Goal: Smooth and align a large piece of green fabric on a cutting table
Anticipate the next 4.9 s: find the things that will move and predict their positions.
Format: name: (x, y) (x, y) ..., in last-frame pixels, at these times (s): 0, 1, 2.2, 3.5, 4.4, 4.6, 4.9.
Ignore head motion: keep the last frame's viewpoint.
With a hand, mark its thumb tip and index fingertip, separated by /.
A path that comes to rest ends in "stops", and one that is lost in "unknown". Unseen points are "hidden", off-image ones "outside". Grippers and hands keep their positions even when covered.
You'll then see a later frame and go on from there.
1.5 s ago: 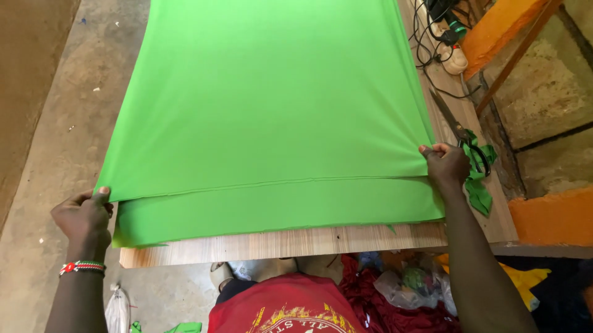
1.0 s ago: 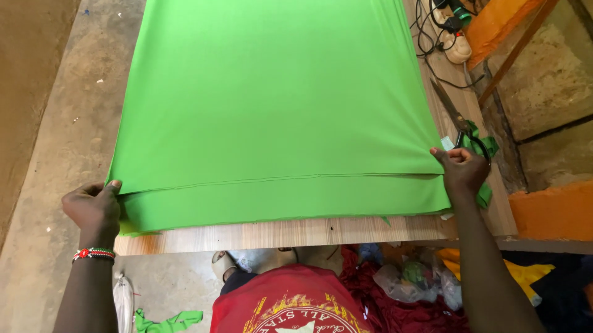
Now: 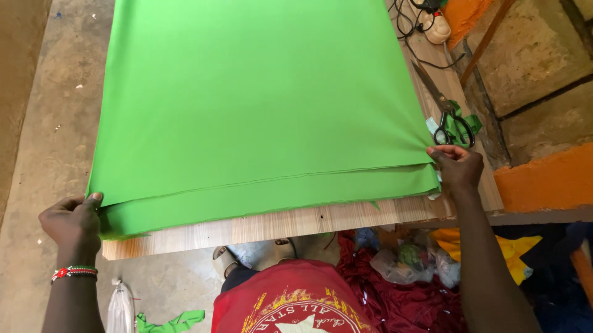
large green fabric sheet: (259, 93) (272, 115) (271, 119) (276, 116) (263, 103) stops
left hand: (100, 193)/(94, 204) (96, 216)/(88, 220) (90, 236)/(82, 238) (95, 233)/(88, 231) (97, 234)/(87, 193) (94, 233)/(113, 192) (110, 213)/(122, 196)
right hand: (428, 150)/(433, 150) (437, 164)/(442, 165) (442, 170)/(448, 174) (441, 173)/(445, 172) (437, 178)/(415, 157) (437, 185)/(417, 170) (380, 172)/(412, 175)

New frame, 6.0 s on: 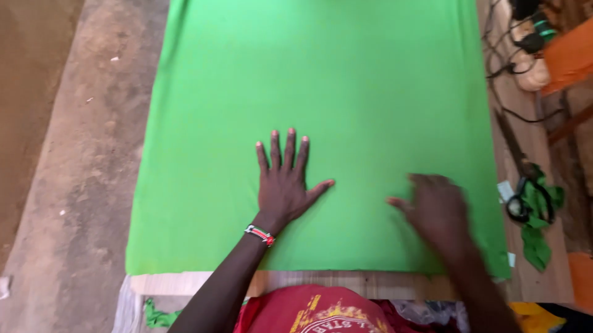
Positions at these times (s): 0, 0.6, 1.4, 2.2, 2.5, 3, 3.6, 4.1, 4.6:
large green fabric sheet: (317, 139) (311, 135) (334, 106) (334, 106) (334, 106) (334, 106) (334, 106) (334, 106) (330, 72)
left hand: (335, 183)/(307, 139) (337, 185)/(308, 141) (224, 206)/(184, 177) (222, 212)/(180, 184) (222, 211)/(181, 183) (219, 211)/(178, 183) (221, 214)/(170, 185) (203, 207)/(183, 193) (183, 79)/(171, 75)
right hand: (391, 202)/(411, 178) (438, 214)/(474, 195) (447, 211)/(487, 192) (447, 211)/(485, 192) (445, 210)/(481, 191) (447, 201)/(479, 196) (353, 158)/(374, 140) (165, 150)/(169, 109) (164, 148)/(177, 115)

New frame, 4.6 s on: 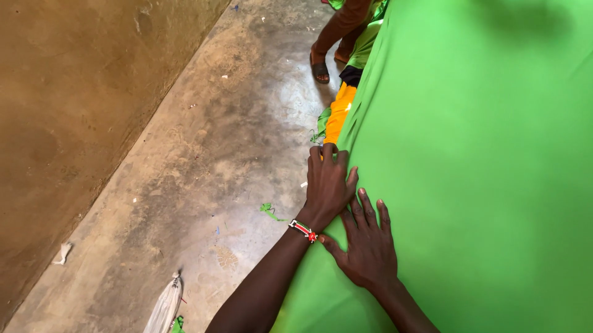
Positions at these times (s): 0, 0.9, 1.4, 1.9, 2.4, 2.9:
large green fabric sheet: (463, 176) (475, 166) (481, 165) (477, 159) (473, 161) (472, 165)
left hand: (355, 169)/(344, 160) (360, 107)/(364, 100) (375, 73)/(381, 63) (357, 87)/(354, 93) (356, 145)/(350, 131) (356, 156)/(354, 155)
right hand: (321, 238)/(340, 204) (322, 231)/(340, 190) (321, 232)/(341, 191) (321, 230)/(341, 189) (321, 231)/(339, 191) (320, 232)/(339, 195)

